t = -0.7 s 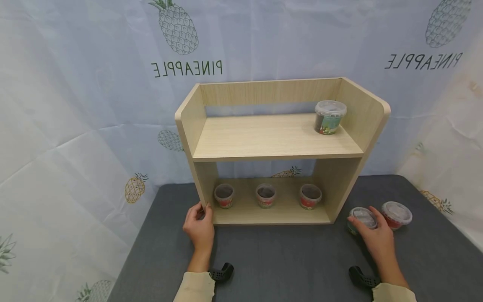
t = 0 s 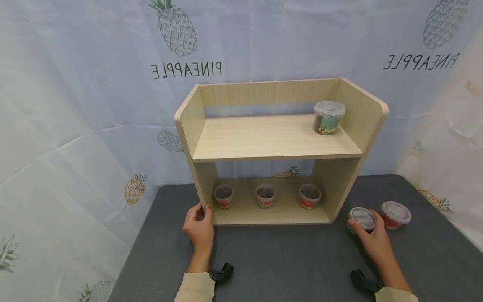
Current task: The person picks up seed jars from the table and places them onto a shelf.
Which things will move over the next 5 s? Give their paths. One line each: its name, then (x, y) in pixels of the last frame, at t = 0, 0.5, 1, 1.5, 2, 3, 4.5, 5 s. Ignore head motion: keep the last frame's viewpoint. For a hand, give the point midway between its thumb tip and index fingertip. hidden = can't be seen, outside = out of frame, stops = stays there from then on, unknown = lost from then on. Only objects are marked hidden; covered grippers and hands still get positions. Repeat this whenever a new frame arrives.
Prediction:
seed jar with green label: (361, 221) (361, 221) (361, 220) (360, 220) (366, 217) (314, 128) (266, 119) (266, 119)
right hand: (367, 217) (367, 218) (365, 220) (364, 220) (370, 214) (315, 122) (264, 110) (263, 112)

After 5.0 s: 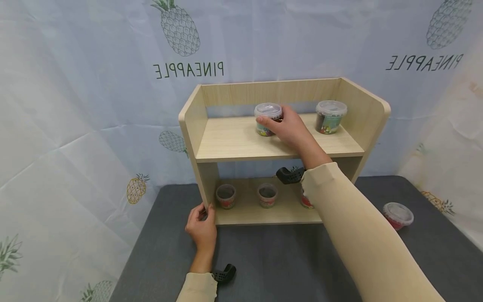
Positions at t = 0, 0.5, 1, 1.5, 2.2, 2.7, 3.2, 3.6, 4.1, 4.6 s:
right hand: (266, 113) (278, 105) (309, 125) (414, 156) (407, 203) (401, 208) (404, 211) (405, 214) stops

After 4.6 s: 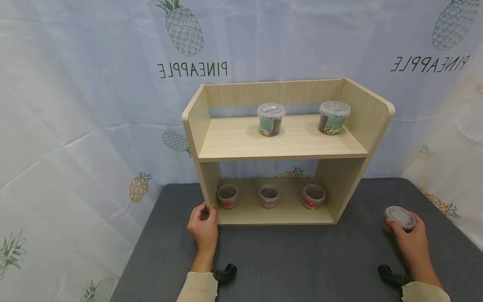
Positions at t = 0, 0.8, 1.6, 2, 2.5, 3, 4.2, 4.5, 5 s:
seed jar with red label: (398, 220) (397, 220) (397, 221) (399, 222) (403, 196) (328, 147) (219, 122) stops
right hand: (405, 217) (404, 217) (404, 217) (407, 218) (409, 190) (329, 141) (215, 113) (213, 111) (216, 109)

